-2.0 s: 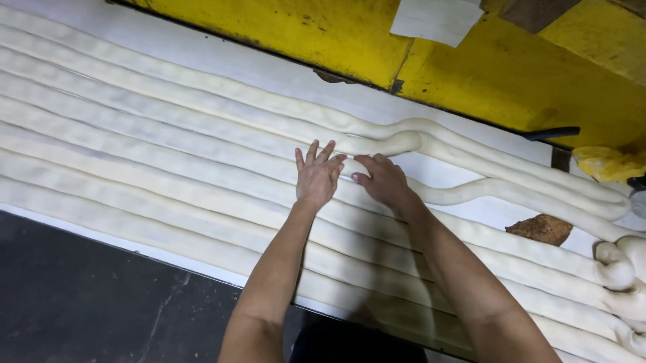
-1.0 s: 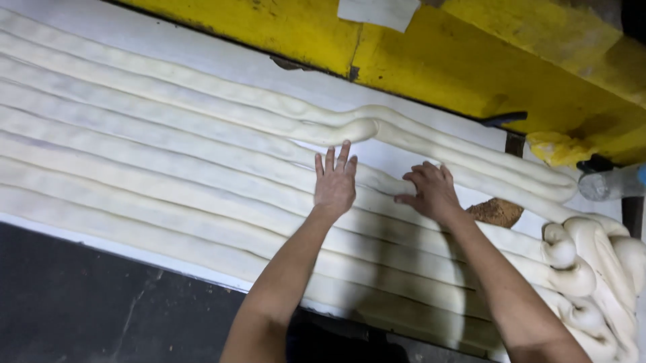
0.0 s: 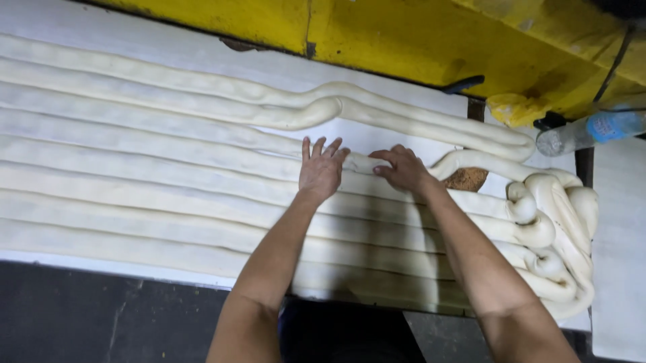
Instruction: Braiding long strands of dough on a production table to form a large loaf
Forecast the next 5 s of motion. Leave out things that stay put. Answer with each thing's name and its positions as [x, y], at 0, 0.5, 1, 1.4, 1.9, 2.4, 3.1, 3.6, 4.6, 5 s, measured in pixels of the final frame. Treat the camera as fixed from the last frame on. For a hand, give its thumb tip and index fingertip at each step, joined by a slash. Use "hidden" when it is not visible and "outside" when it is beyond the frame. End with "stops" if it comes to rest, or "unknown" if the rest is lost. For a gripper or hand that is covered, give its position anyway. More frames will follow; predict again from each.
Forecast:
long white dough strand: [273, 144] [286, 147] [293, 152] [300, 155] [305, 152] [301, 153] [304, 154] stops
long white dough strand: [273, 118] [273, 118] [273, 118] [273, 118] [273, 118] [273, 118] [273, 118] [273, 118] [277, 124] [290, 125]
left hand: [339, 164]/[348, 150] [366, 161]/[369, 145] [380, 169]/[384, 157] [396, 173]/[403, 157] [417, 171]/[417, 161] [426, 173]/[424, 162] [443, 176]/[443, 167] [473, 182]/[468, 177] [320, 199]/[304, 178] [320, 195]/[304, 173]
right hand: [375, 168]/[372, 154] [388, 174]/[387, 148] [421, 178]/[419, 157] [421, 178]/[418, 162] [459, 197]/[466, 179] [449, 180]/[447, 162] [485, 188]/[480, 169] [492, 188]/[488, 172] [466, 144]/[465, 138] [460, 138]/[459, 129]

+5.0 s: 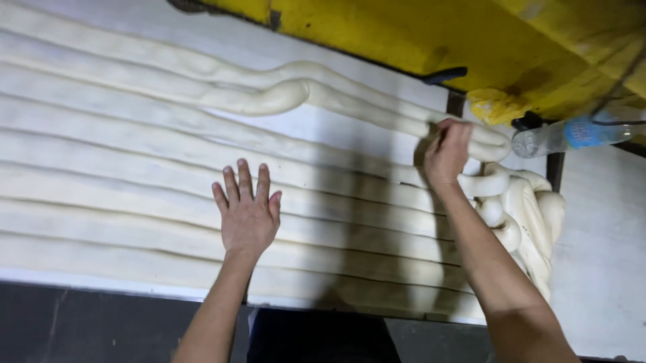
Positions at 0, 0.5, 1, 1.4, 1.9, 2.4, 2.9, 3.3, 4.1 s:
long white dough strand: [262, 102] [265, 102] [260, 92] [264, 92] [265, 102] [269, 105] [260, 103] [244, 106] [271, 107]
left hand: [280, 194]/[264, 167] [280, 194]/[265, 168] [285, 192]/[270, 166] [283, 193]/[268, 165] [246, 186]/[229, 154] [225, 170]/[215, 135] [223, 172]/[206, 133] [224, 175]/[206, 138] [262, 95]/[250, 58]
right hand: [442, 136]/[442, 127] [404, 140]/[402, 136] [371, 127]/[384, 119] [404, 138]/[409, 132] [347, 124]/[350, 113] [308, 107]/[304, 101] [262, 95]/[251, 86] [216, 78]/[209, 71] [304, 151]/[309, 137]

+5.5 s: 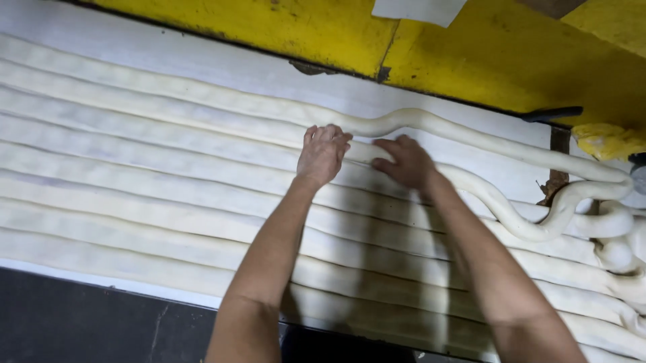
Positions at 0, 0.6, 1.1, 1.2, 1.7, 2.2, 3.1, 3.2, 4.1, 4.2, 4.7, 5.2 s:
long white dough strand: [348, 150] [362, 156] [353, 153] [358, 153] [353, 153] [361, 155] [380, 157] [381, 159] [389, 158] stops
left hand: [348, 147]/[349, 138] [361, 158]/[367, 146] [389, 162]/[393, 145] [394, 165]/[398, 150] [402, 163]/[401, 153] [421, 175]/[427, 159] [471, 177]/[470, 165] [468, 180]/[470, 166] [504, 186]/[505, 175] [512, 188]/[514, 170] [522, 192]/[518, 181] [533, 193]/[532, 182]
right hand: [372, 161]/[375, 141] [393, 166]/[389, 149] [458, 182]/[476, 174] [469, 179]/[482, 170] [438, 175]/[438, 152] [442, 179]/[439, 160] [537, 192]/[530, 177] [574, 195]/[556, 177] [560, 246]/[566, 199] [572, 253]/[568, 221] [583, 206]/[584, 190] [558, 201]/[551, 189]

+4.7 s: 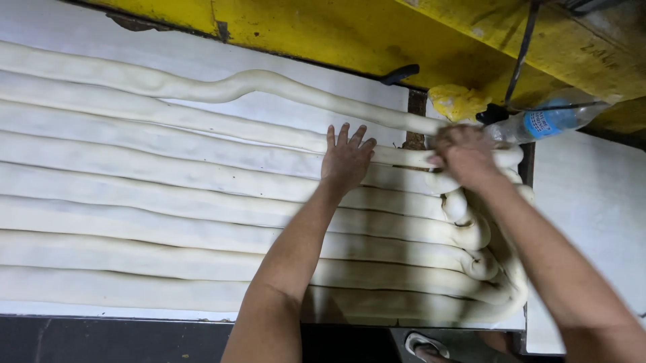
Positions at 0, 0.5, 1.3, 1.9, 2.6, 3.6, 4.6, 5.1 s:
left hand: [372, 153]/[373, 142] [386, 153]/[388, 143] [354, 150]/[357, 132] [337, 174]/[332, 144] [356, 215]/[343, 183] unknown
right hand: [429, 163]/[433, 147] [416, 161]/[412, 150] [422, 155]/[422, 134] [417, 165]/[413, 157] unknown

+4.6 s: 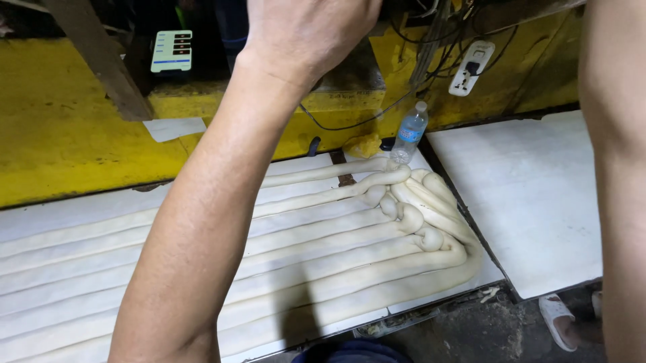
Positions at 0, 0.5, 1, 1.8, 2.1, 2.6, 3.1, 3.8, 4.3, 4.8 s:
long white dough strand: [273, 180] [273, 180] [273, 180] [273, 180] [273, 180] [204, 179] [159, 184] [151, 184] [172, 191] [180, 195]
left hand: [274, 78]/[270, 59] [364, 48]/[360, 2] [290, 124]/[270, 90] [238, 287]/[224, 274] [244, 287]/[228, 273] [243, 282]/[227, 268] [240, 287]/[221, 270] [209, 293]/[189, 283] [216, 285]/[194, 276] [214, 291]/[191, 282]

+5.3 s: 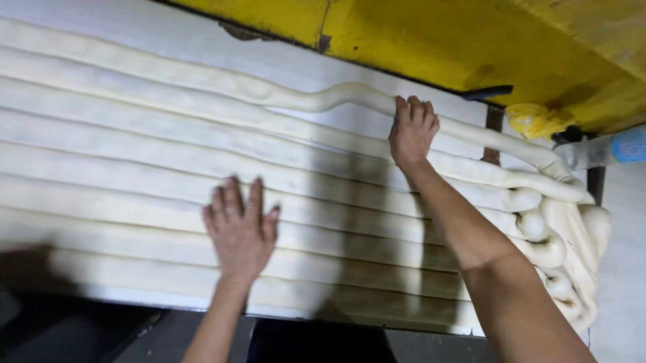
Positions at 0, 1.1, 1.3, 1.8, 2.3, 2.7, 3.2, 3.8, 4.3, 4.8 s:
long white dough strand: [328, 98] [305, 104] [298, 97] [307, 104] [318, 102] [312, 106] [321, 111] [327, 111] [325, 109] [322, 109]
left hand: [276, 211]/[258, 180] [260, 213]/[237, 180] [256, 207]/[233, 174] [255, 210]/[234, 179] [252, 147]/[247, 119] [291, 102]/[293, 89] [319, 107]/[324, 88] [344, 114]/[343, 103] [348, 115]/[350, 105] [379, 125]/[382, 115]
right hand: [398, 117]/[399, 98] [319, 77]/[318, 65] [303, 93]/[293, 79] [260, 83]/[243, 65] [335, 111]/[348, 79] [351, 131]/[358, 106] [347, 126]/[347, 104] [411, 152]/[426, 139] [384, 134]/[383, 112] [411, 140]/[407, 118]

